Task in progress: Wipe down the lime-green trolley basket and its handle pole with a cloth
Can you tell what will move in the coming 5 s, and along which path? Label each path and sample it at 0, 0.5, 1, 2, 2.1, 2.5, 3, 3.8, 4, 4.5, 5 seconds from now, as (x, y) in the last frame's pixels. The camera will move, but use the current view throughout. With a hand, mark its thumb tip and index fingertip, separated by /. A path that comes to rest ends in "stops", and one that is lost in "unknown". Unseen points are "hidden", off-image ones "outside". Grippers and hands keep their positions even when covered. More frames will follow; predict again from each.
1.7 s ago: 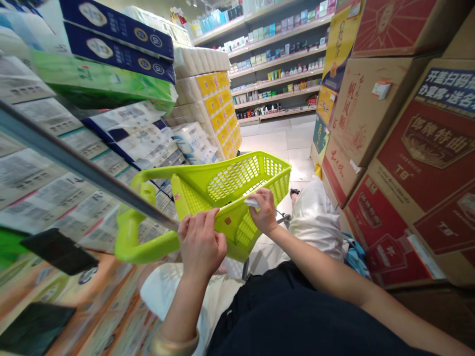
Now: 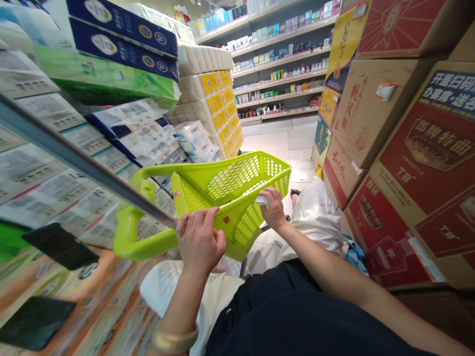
small white cloth: (262, 200) (257, 205) (258, 204) (252, 203) (256, 198) (230, 204) (231, 202) (216, 210) (233, 201) (237, 200) (238, 202)
left hand: (212, 228)/(218, 209) (214, 228)/(219, 209) (212, 228)/(218, 209) (211, 230)/(217, 211) (211, 230)/(217, 211) (210, 231)/(214, 211) (211, 232)/(216, 211) (210, 232)/(213, 209) (208, 231)/(212, 209) (200, 232)/(205, 212) (195, 230)/(198, 213)
right hand: (261, 205)/(254, 197) (260, 208)/(251, 202) (262, 207)/(252, 201) (252, 206)/(246, 199) (253, 203)/(248, 194) (228, 212)/(221, 201) (229, 210)/(223, 202) (222, 217)/(211, 208) (231, 208)/(224, 202) (235, 205)/(229, 201) (238, 207)/(233, 203)

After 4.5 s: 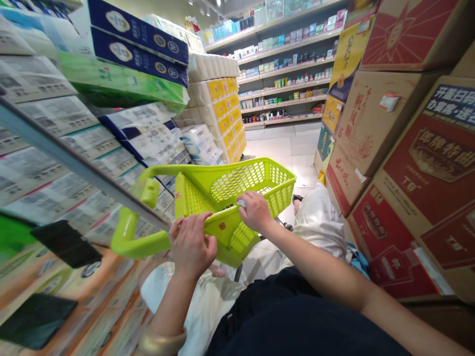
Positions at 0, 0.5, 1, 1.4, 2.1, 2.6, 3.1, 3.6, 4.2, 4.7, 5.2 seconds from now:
small white cloth: (241, 203) (243, 205) (250, 203) (245, 205) (252, 203) (258, 202) (260, 203) (254, 204) (255, 206) (245, 211) (243, 219)
left hand: (205, 234)/(211, 214) (201, 231)/(204, 215) (236, 227)/(234, 206) (233, 229)/(232, 208) (232, 229)/(229, 208) stops
right hand: (239, 208)/(234, 204) (242, 210)/(238, 206) (250, 208)/(245, 200) (247, 210)/(241, 203) (253, 209)/(247, 201) (258, 208)/(251, 199) (261, 208)/(254, 200) (256, 209)/(249, 202) (258, 210)/(249, 203) (249, 215)/(240, 206) (250, 221)/(236, 207)

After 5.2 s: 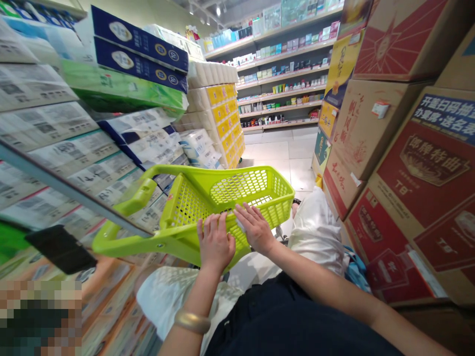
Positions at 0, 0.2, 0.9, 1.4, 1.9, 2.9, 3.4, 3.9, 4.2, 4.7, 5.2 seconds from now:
lime-green shopping trolley: (220, 206) (219, 205) (217, 205) (215, 207) (214, 210) (212, 211) (211, 211) (211, 211) (210, 211) (208, 212) (208, 214)
small white cloth: (240, 223) (265, 210) (282, 200) (280, 204) (268, 212) (265, 211) (285, 202) (244, 223) (277, 203) (234, 225) (239, 211)
left hand: (227, 234)/(225, 214) (228, 233)/(226, 213) (225, 232)/(224, 213) (224, 236)/(225, 215) (224, 241)/(227, 219) (224, 242)/(226, 220) (224, 242)/(227, 220) (221, 240)/(224, 220) stops
right hand: (247, 225)/(234, 211) (268, 216)/(260, 197) (284, 206)/(283, 187) (280, 207)/(277, 202) (270, 214)/(267, 207) (269, 213)/(266, 208) (285, 204)/(283, 201) (248, 220)/(244, 217) (278, 204)/(275, 201) (237, 227)/(234, 221) (244, 216)/(236, 205)

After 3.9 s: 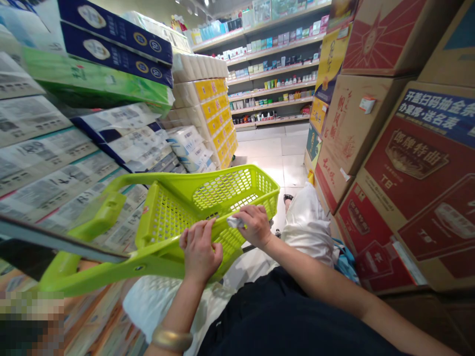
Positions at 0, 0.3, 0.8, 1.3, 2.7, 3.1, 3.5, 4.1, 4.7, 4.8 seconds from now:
lime-green shopping trolley: (200, 212) (199, 212) (197, 213) (197, 215) (206, 207) (208, 203) (208, 202) (219, 198) stops
small white cloth: (235, 222) (268, 201) (224, 226) (229, 211) (248, 203) (244, 205) (239, 202) (268, 189) (261, 197) (261, 199)
left hand: (212, 241)/(214, 220) (213, 241)/(215, 220) (209, 241)/(211, 222) (210, 243)/(212, 222) (216, 237)/(219, 215) (211, 230)/(214, 211) (211, 230)/(213, 211) (224, 226)/(226, 202) (209, 221)/(214, 198) (207, 220)/(212, 198)
right hand: (240, 220)/(235, 217) (269, 202)/(266, 200) (227, 227)/(224, 221) (235, 216)/(226, 205) (245, 203)/(241, 201) (245, 204)/(240, 200) (240, 202)/(236, 200) (265, 190)/(263, 189) (261, 198)/(257, 195) (261, 200)/(258, 196)

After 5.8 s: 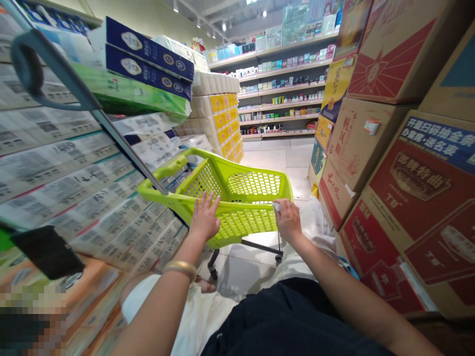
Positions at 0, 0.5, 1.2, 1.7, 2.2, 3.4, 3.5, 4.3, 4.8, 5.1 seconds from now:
small white cloth: (277, 207) (259, 223) (260, 227) (258, 231) (261, 226) (266, 230) (278, 218) (287, 207) (285, 210) (266, 236)
left hand: (215, 219)/(219, 198) (241, 236)/(248, 210) (241, 233)/(244, 213) (244, 237)/(247, 218) (245, 241)/(251, 229) (241, 242)/(247, 231) stops
right hand: (277, 207)/(274, 204) (258, 224)/(252, 216) (264, 225)/(255, 220) (263, 232)/(253, 225) (266, 227)/(255, 221) (271, 231)/(264, 224) (279, 223)/(274, 217) (286, 211)/(283, 208) (284, 213)/(281, 211) (268, 235)/(263, 232)

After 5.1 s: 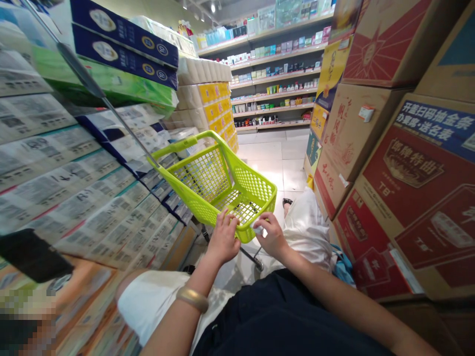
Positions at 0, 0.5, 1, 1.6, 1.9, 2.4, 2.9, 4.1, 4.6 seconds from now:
small white cloth: (259, 229) (262, 225) (262, 222) (258, 226) (265, 222) (270, 213) (270, 209) (271, 215) (257, 219)
left hand: (234, 238)/(240, 227) (234, 239)/(240, 227) (234, 240)/(240, 228) (233, 241)/(240, 229) (232, 242)/(239, 229) (231, 243)/(239, 230) (230, 244)/(239, 231) (229, 249)/(238, 236) (229, 249)/(238, 237)
right hand: (261, 228)/(256, 226) (263, 225)/(256, 222) (263, 227)/(255, 224) (261, 230)/(253, 226) (264, 223)/(258, 222) (269, 216)/(265, 211) (270, 215)/(268, 208) (271, 216)/(270, 211) (259, 223)/(249, 216)

